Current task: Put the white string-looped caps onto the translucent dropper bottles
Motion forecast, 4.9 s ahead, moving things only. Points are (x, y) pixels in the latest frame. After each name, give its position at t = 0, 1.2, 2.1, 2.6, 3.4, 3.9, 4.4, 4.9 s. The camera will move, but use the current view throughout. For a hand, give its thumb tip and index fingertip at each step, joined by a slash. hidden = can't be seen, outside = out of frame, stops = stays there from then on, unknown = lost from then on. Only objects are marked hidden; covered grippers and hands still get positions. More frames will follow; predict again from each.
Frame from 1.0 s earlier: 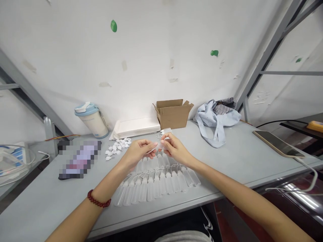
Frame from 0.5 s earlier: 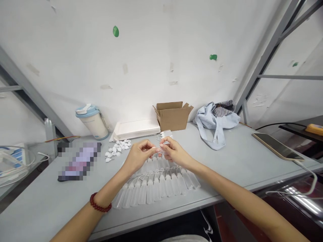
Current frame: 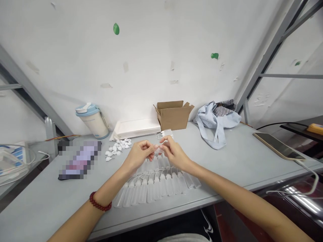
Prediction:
translucent dropper bottle: (160, 147) (158, 143) (162, 146) (162, 146) (164, 149) (170, 142) stops
white string-looped cap: (155, 147) (153, 143) (158, 149) (156, 146) (158, 148) (164, 143) stops
left hand: (161, 146)/(154, 152) (155, 142)/(152, 149) (160, 147)/(159, 157) (158, 146)/(155, 156) (161, 147)/(162, 153) (125, 135)/(124, 133) (118, 150)/(118, 150) (118, 155)/(118, 155)
right hand: (160, 146)/(161, 145) (162, 144)/(153, 143) (162, 144)/(162, 141) (163, 138)/(164, 140) (161, 141)/(163, 146) (168, 143)/(167, 141) (167, 143)/(166, 143) (165, 157)/(170, 159)

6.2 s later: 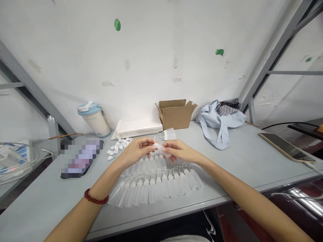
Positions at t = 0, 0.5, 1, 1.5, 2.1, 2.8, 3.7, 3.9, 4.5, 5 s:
translucent dropper bottle: (163, 149) (163, 147) (164, 150) (164, 150) (165, 150) (168, 150) (165, 150) (168, 149) stops
white string-looped cap: (155, 145) (157, 147) (158, 149) (159, 150) (160, 149) (161, 149) (159, 149) (162, 149) stops
left hand: (158, 146)/(159, 146) (160, 148)/(160, 150) (161, 148)/(158, 155) (161, 146)/(156, 158) (162, 150)/(163, 153) (163, 149)/(164, 150) (163, 147)/(160, 156) (165, 151)/(163, 151) (167, 156)/(164, 159) (165, 151)/(161, 158)
right hand: (162, 149)/(163, 155) (163, 142)/(171, 151) (162, 142)/(172, 150) (162, 144)/(168, 152) (162, 145)/(168, 150) (163, 142)/(168, 150) (160, 147)/(166, 153) (165, 140)/(172, 150) (163, 143)/(171, 152) (164, 142)/(174, 151)

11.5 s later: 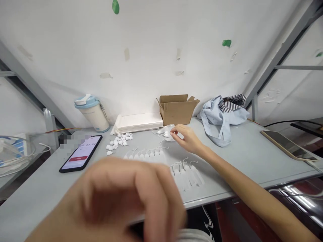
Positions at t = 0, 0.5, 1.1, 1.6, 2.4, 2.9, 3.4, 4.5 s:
translucent dropper bottle: (164, 157) (164, 157) (164, 158) (160, 147) (159, 150) (160, 149) (160, 147) (161, 146)
white string-looped cap: hidden hidden (125, 142) (148, 143) (153, 146) (155, 146) (152, 144) (152, 144)
left hand: (146, 198)/(143, 190) (121, 144)/(129, 141) (123, 143)/(123, 146) (152, 143)/(150, 144) (155, 148)/(154, 148) (157, 146)/(156, 148) (157, 145)/(156, 149) (153, 139)/(155, 145)
right hand: (172, 134)/(172, 137) (163, 155)/(169, 159) (165, 156)/(173, 159) (162, 151)/(166, 151) (159, 148)/(163, 154) (160, 142)/(163, 151) (158, 148)/(160, 147) (161, 148)/(158, 143)

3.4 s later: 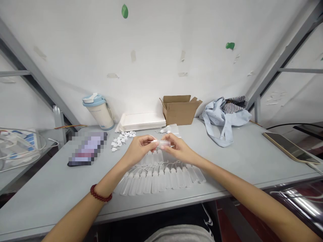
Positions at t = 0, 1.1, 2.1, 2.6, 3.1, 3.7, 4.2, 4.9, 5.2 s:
translucent dropper bottle: (164, 144) (165, 142) (165, 144) (165, 143) (165, 144) (164, 148) (164, 146) (165, 151) (165, 144)
white string-looped cap: (156, 142) (157, 142) (160, 143) (159, 142) (158, 144) (158, 149) (159, 147) (159, 155) (158, 146)
left hand: (160, 143)/(159, 147) (157, 137)/(159, 143) (161, 142)/(161, 146) (160, 140)/(160, 150) (163, 146)/(158, 156) (163, 151)/(148, 157) (162, 149)/(156, 153) (155, 152)/(157, 159) (158, 147)/(155, 156)
right hand: (161, 146)/(163, 145) (164, 145)/(162, 141) (165, 141)/(164, 144) (167, 144)/(162, 139) (167, 143)/(162, 143) (164, 144)/(165, 151) (164, 140)/(175, 148) (164, 142)/(173, 152) (168, 136)/(172, 146)

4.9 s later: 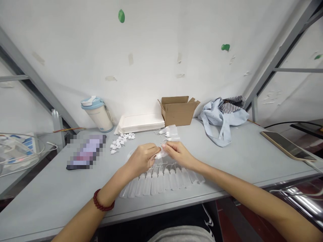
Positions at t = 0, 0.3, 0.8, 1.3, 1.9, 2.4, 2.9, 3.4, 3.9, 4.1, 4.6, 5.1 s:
translucent dropper bottle: (164, 153) (164, 145) (167, 133) (169, 141) (170, 141) (170, 141) (170, 141) (170, 141) hidden hidden hidden hidden
white string-looped cap: (158, 156) (157, 148) (161, 133) (160, 141) (160, 139) (160, 139) (160, 139) (160, 139) (160, 139) (160, 139) (160, 139) hidden
translucent dropper bottle: hidden hidden (160, 158) (160, 158) (160, 158) (161, 157) (161, 153) (162, 152) (165, 142) (162, 144) (161, 147) (161, 144)
white string-looped cap: hidden hidden hidden hidden hidden hidden (143, 138) (147, 141) (148, 141) (151, 144) (154, 145) (153, 142)
left hand: (155, 153)/(157, 160) (157, 149)/(154, 157) (132, 131)/(132, 136) (121, 132)/(122, 135) (136, 138)/(135, 138) (139, 137)/(139, 137) (145, 139)/(144, 138) (149, 143)/(148, 141) (151, 143)/(149, 143) (155, 147)/(151, 146) (158, 146)/(156, 145) (156, 142)/(152, 142)
right hand: (162, 143)/(172, 153) (167, 137)/(171, 147) (170, 133)/(167, 131) (164, 139)/(164, 142) (159, 158)/(157, 159) (162, 158)/(167, 158) (163, 155)/(160, 149) (163, 153)/(159, 150) (163, 143)/(160, 143) (162, 142)/(160, 145) (161, 145)/(159, 151) (163, 142)/(159, 147)

